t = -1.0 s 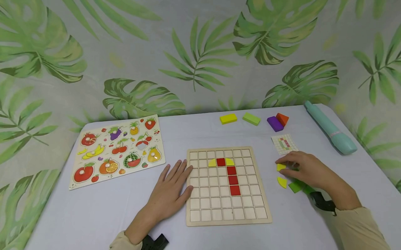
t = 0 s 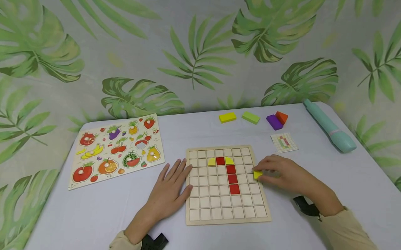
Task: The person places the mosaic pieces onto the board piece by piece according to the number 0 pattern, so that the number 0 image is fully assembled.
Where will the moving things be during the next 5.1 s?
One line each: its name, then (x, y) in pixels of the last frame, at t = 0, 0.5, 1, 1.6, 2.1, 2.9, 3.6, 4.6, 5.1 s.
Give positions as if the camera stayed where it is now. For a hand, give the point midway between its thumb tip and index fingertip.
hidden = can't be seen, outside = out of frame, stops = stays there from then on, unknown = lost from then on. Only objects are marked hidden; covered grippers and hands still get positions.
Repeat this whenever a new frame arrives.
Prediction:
yellow quarter-circle mosaic piece: (258, 174) (242, 189) (237, 198) stops
green square mosaic piece: hidden (295, 171) (295, 171) (295, 171) (295, 171) (295, 171) (296, 169) (258, 175) (234, 191)
right hand: (257, 176) (242, 190) (236, 199) (236, 200) (248, 187) (291, 171) (295, 172) (258, 176) (235, 191)

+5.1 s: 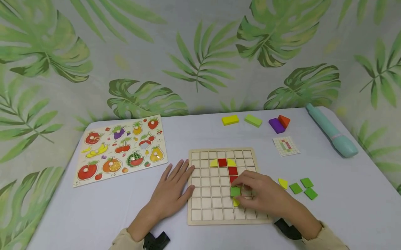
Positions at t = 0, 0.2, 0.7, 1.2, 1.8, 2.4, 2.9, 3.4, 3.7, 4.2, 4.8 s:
green square mosaic piece: (236, 192) (230, 198) (227, 201) stops
right hand: (236, 193) (230, 199) (227, 202) (230, 201) (261, 187) (290, 179) (302, 180) (306, 182) (306, 182) (299, 179) (277, 184)

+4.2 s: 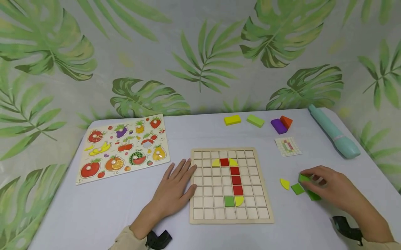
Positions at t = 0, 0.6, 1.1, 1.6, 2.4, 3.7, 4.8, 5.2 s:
yellow quarter-circle mosaic piece: (285, 184) (280, 182) (253, 183) (229, 193) (220, 201) stops
green square mosaic piece: (304, 178) (303, 179) (302, 180) (302, 180) (302, 180) hidden (303, 179) (296, 174)
right hand: (301, 180) (279, 184) (252, 185) (230, 194) (219, 203) (268, 180) (301, 179) (295, 175)

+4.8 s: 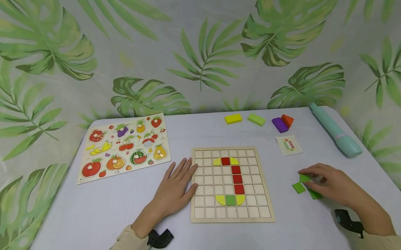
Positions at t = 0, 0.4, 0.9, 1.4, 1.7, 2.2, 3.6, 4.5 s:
green square mosaic piece: (305, 178) (297, 173) (280, 166) (255, 169) (243, 170) (222, 186) (219, 189) (219, 189)
right hand: (302, 178) (296, 174) (279, 168) (255, 170) (243, 172) (223, 187) (276, 178) (296, 184)

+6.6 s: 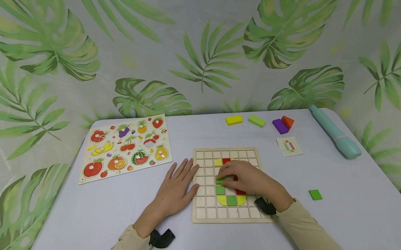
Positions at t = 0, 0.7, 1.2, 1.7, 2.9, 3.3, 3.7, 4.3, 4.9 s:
green square mosaic piece: (315, 194) (315, 194) (315, 194) (315, 194) (301, 184) (284, 174) (263, 170) (238, 166) (223, 170)
right hand: (222, 182) (242, 179) (277, 181) (304, 189) (302, 186) (285, 175) (266, 171) (240, 168) (224, 170)

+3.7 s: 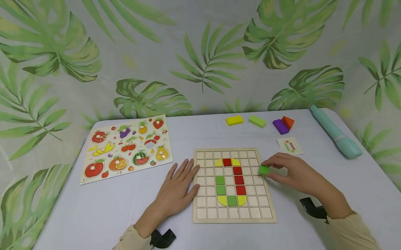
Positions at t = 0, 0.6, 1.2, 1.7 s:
green square mosaic piece: (264, 170) (238, 166) (223, 170) hidden
right hand: (266, 171) (241, 168) (225, 170) unknown

